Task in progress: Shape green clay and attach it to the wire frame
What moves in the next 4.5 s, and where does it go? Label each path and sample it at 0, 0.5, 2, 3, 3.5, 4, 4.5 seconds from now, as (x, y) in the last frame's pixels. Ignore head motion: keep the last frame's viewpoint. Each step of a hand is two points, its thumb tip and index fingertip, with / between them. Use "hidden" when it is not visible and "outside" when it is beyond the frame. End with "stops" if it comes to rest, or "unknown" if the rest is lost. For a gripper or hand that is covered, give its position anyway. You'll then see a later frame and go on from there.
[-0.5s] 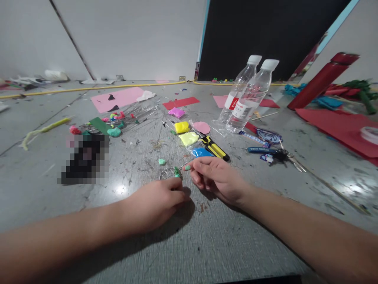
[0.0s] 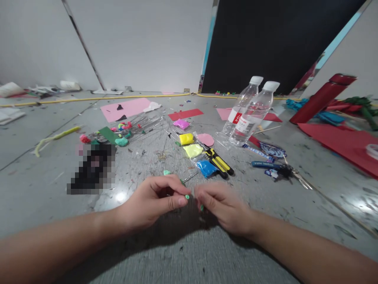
small green clay piece: (187, 196) (187, 205) (181, 187) (180, 192) (182, 193) (182, 195) (185, 202)
short thin metal wire: hidden hidden (187, 192) (186, 194) (186, 198) (187, 201) (189, 204)
left hand: (193, 203)/(190, 199) (190, 211)/(188, 206) (180, 193)/(180, 190) (183, 195)/(183, 193) (185, 196)/(185, 193) (184, 199)/(180, 194) (188, 205)/(180, 203)
right hand: (198, 194)/(203, 215) (192, 208)/(199, 226) (204, 250)/(184, 182) (206, 252)/(187, 187) (205, 256)/(183, 191) (204, 255)/(181, 192) (203, 247)/(180, 200)

